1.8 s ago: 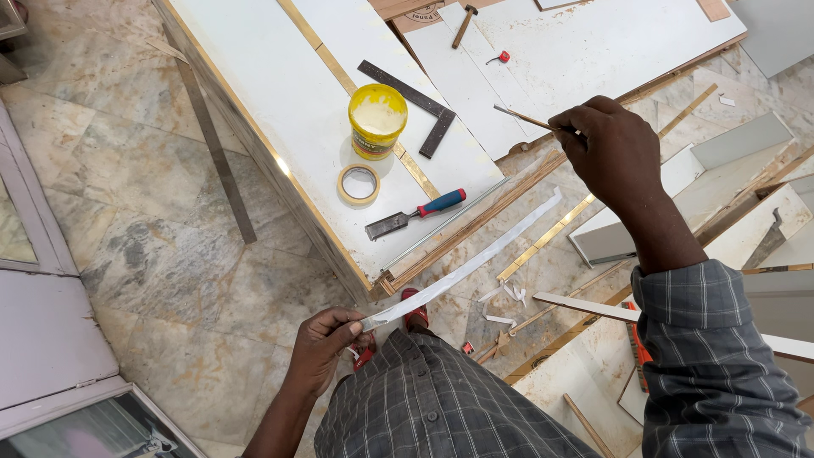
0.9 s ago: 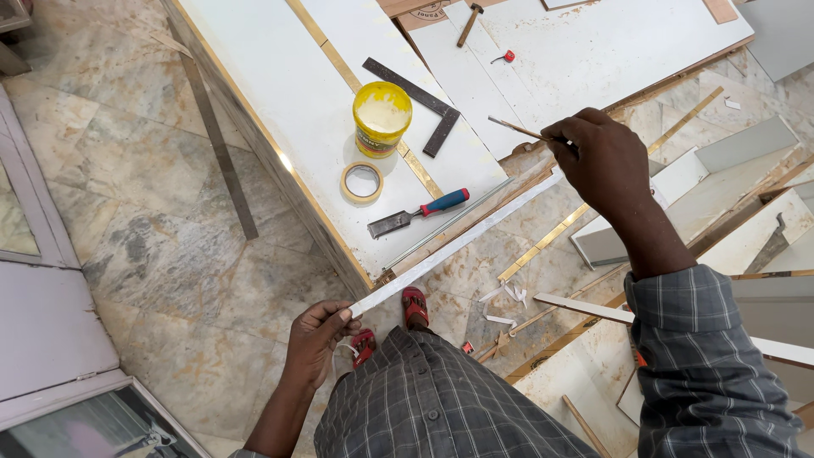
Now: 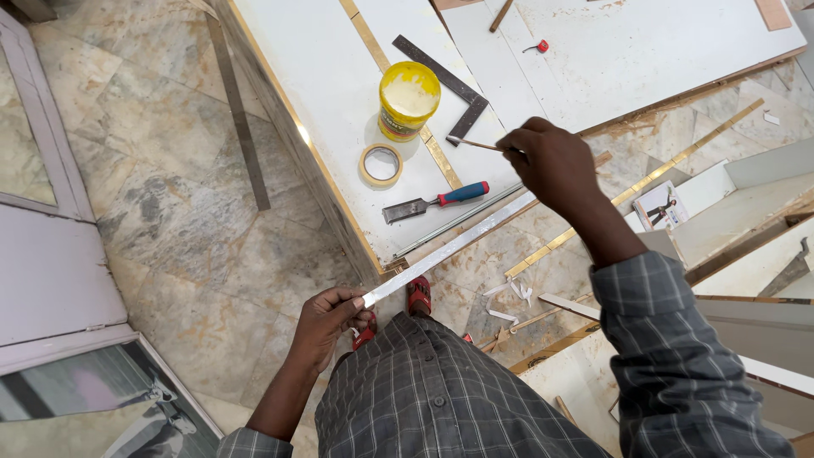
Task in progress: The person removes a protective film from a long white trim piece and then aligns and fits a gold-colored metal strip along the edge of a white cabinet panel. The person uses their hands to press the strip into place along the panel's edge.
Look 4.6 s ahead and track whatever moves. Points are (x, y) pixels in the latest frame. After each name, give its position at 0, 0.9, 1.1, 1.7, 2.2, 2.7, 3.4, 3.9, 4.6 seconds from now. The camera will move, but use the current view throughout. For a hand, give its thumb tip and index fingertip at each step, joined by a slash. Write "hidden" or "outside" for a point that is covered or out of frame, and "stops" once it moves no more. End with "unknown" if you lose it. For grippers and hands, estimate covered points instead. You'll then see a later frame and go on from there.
long gold trim strip with white back: (468, 237) (459, 244) (461, 247) (458, 237) (454, 237) (451, 235) (454, 240) (448, 236) (470, 223)
thin wooden glue stick: (490, 148) (426, 104) (415, 109) (430, 96) (442, 92) (462, 100) (435, 120) (453, 73) (409, 294)
left hand: (357, 299)/(365, 295) (338, 308)/(346, 306) (337, 310)/(346, 306) (335, 303)/(342, 301) (338, 297)/(345, 295) (337, 298)/(345, 292) (339, 296)/(344, 293) (338, 297)/(345, 294) (351, 283)/(357, 281)
right hand: (505, 152)/(505, 149) (414, 105)/(417, 105) (408, 109)/(410, 109) (437, 94)/(437, 93) (449, 93)/(445, 96) (464, 81)/(450, 89) (445, 126)/(443, 120) (461, 83)/(460, 80) (423, 306)/(420, 295)

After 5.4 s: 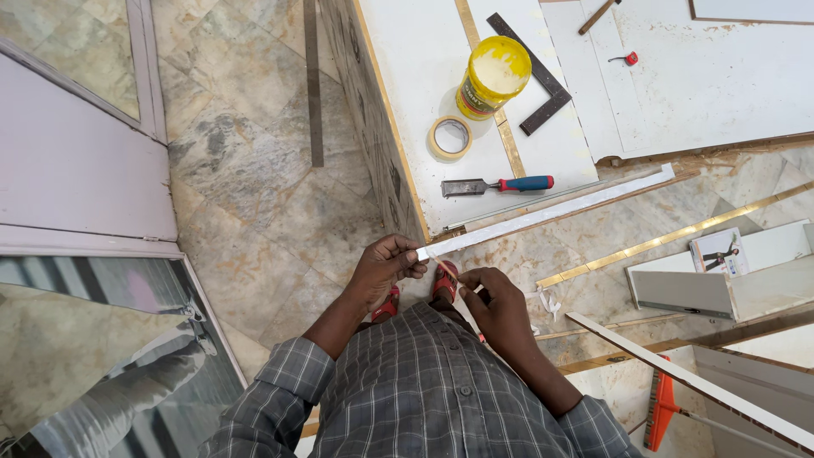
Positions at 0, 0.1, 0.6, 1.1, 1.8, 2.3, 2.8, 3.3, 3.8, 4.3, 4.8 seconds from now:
thin wooden glue stick: (460, 281) (459, 281) (454, 281) (455, 280) (458, 284) (458, 281) (459, 276) (477, 264) (459, 273) (460, 277) (468, 272)
left hand: (413, 251)/(417, 249) (414, 251)/(419, 249) (410, 249)/(419, 249) (412, 247)/(422, 244) (437, 264)/(437, 239) (449, 259)/(449, 238) (453, 259)/(451, 240) (440, 264)/(436, 238) (419, 260)/(423, 248) (425, 266)/(423, 251) (426, 266)/(422, 251)
right hand: (463, 292)/(465, 279) (461, 291)/(462, 279) (455, 289)/(453, 282) (456, 288)/(456, 279) (458, 293)/(457, 283) (463, 294)/(464, 283) (464, 286)/(464, 275) (487, 279)/(488, 268) (471, 285)/(471, 275) stops

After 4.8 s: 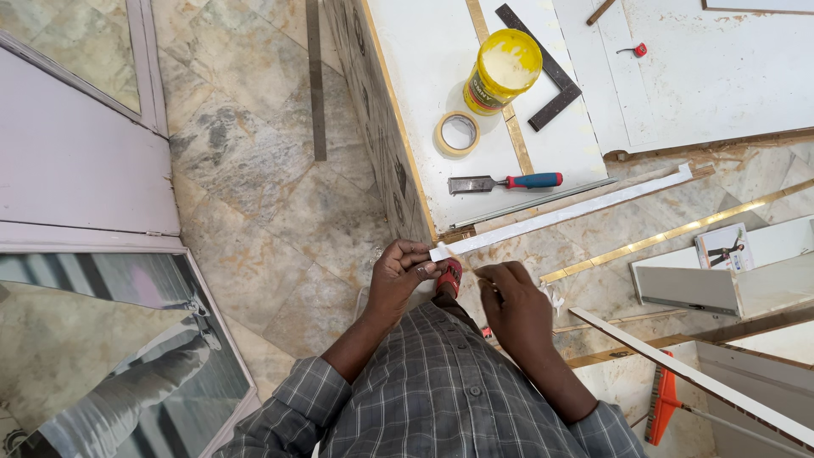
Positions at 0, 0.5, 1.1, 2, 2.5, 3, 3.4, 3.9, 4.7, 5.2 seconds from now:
thin wooden glue stick: (473, 271) (483, 269) (479, 282) (466, 275) (456, 284) (462, 282) (457, 284) (483, 278) (496, 264) (495, 265)
left hand: (431, 264)/(427, 250) (431, 263)/(428, 250) (429, 261)/(428, 247) (424, 258)/(431, 245) (428, 256)/(435, 247) (426, 255)/(435, 245) (419, 252)/(436, 245) (425, 257)/(434, 243) (435, 267)/(434, 249) (436, 267)/(436, 250)
right hand: (482, 285)/(481, 274) (490, 283)/(490, 273) (482, 297)/(484, 284) (474, 292)/(476, 280) (464, 298)/(467, 284) (466, 296)/(470, 281) (462, 300)/(464, 287) (486, 291)/(486, 281) (499, 284)/(503, 273) (497, 284)/(500, 273)

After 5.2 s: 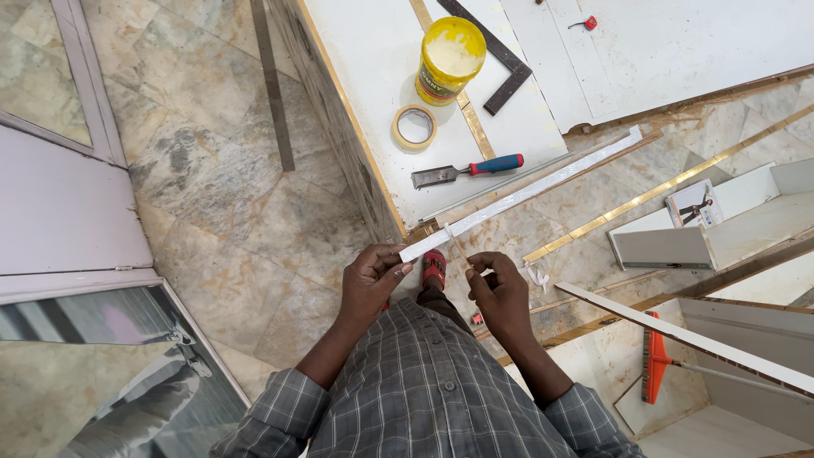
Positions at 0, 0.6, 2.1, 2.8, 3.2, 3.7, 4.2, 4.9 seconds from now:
long gold trim strip with white back: (520, 196) (517, 194) (508, 197) (504, 202) (501, 201) (500, 201) (504, 199) (513, 227)
thin wooden glue stick: (464, 256) (514, 223) (631, 195) (648, 192) (638, 184) (638, 179) (632, 106) (454, 67)
left hand: (406, 265)/(404, 248) (403, 266)/(403, 248) (390, 256)/(390, 237) (383, 253)/(380, 236) (381, 253)/(378, 236) (381, 253)/(377, 236) (383, 256)/(380, 239) (382, 280)/(378, 263)
right hand: (468, 275)/(470, 263) (515, 238)/(521, 230) (639, 204)/(647, 199) (657, 198)/(666, 193) (656, 191)/(661, 183) (656, 185)/(660, 177) (659, 116)/(665, 106) (454, 63)/(451, 43)

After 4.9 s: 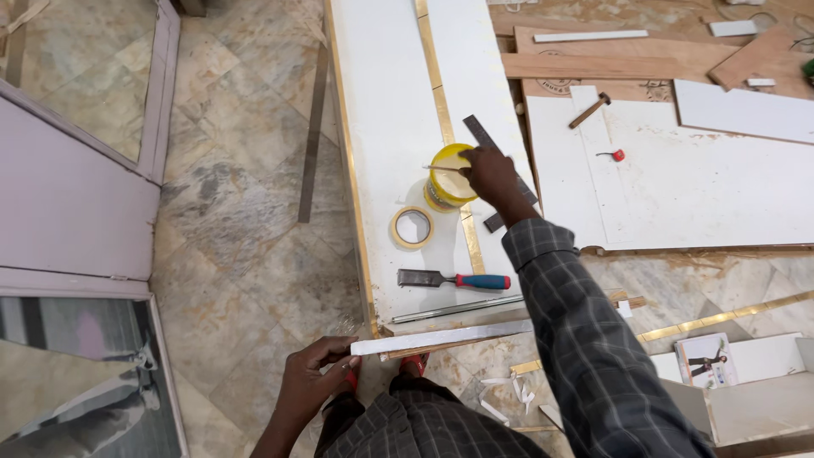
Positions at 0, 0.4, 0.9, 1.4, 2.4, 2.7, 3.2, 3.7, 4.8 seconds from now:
long gold trim strip with white back: (490, 331) (492, 313) (513, 304) (516, 306) (564, 289) (585, 279) (427, 305) (442, 319) (446, 317)
thin wooden glue stick: (464, 169) (457, 138) stops
left hand: (353, 359)/(354, 341) (361, 351)/(359, 331) (390, 351)/(389, 328) (399, 358)/(398, 331) (388, 345)/(389, 325) (364, 345)/(358, 320) (327, 353)/(286, 319) (340, 345)/(308, 307) (341, 344)/(316, 308)
right hand: (460, 171)/(460, 154) (674, 215)/(677, 212) (558, 323)/(543, 314) (545, 310)/(530, 293) (618, 286)/(609, 267) (726, 257)/(719, 233) (488, 313)/(476, 292) (466, 320)/(459, 304) (457, 321)/(451, 304)

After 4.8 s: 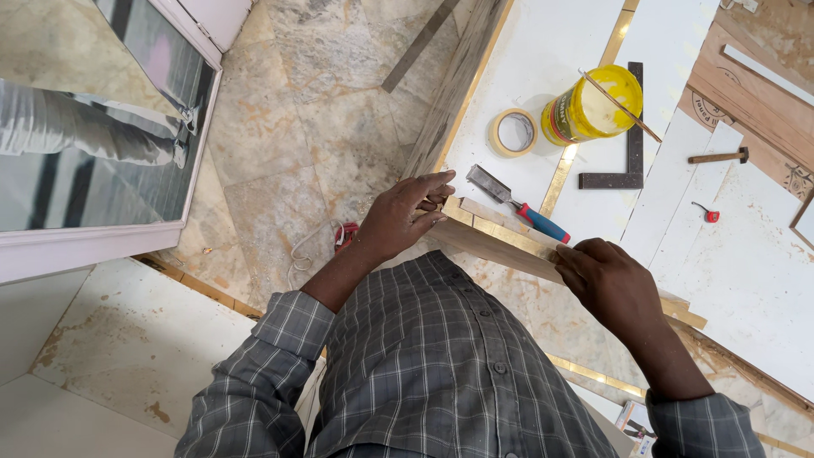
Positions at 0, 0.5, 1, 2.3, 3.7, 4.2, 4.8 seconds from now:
left hand: (444, 219)/(451, 172) (440, 217)/(450, 178) (440, 217)/(452, 185) (441, 222)/(451, 200) (444, 225)/(444, 184) (434, 228)/(440, 205) (435, 228)/(426, 196)
right hand: (558, 269)/(559, 252) (554, 266)/(554, 251) (553, 268)/(554, 253) (551, 272)/(553, 251) (476, 239)/(473, 226) (475, 235)/(471, 221) (487, 229)/(486, 210)

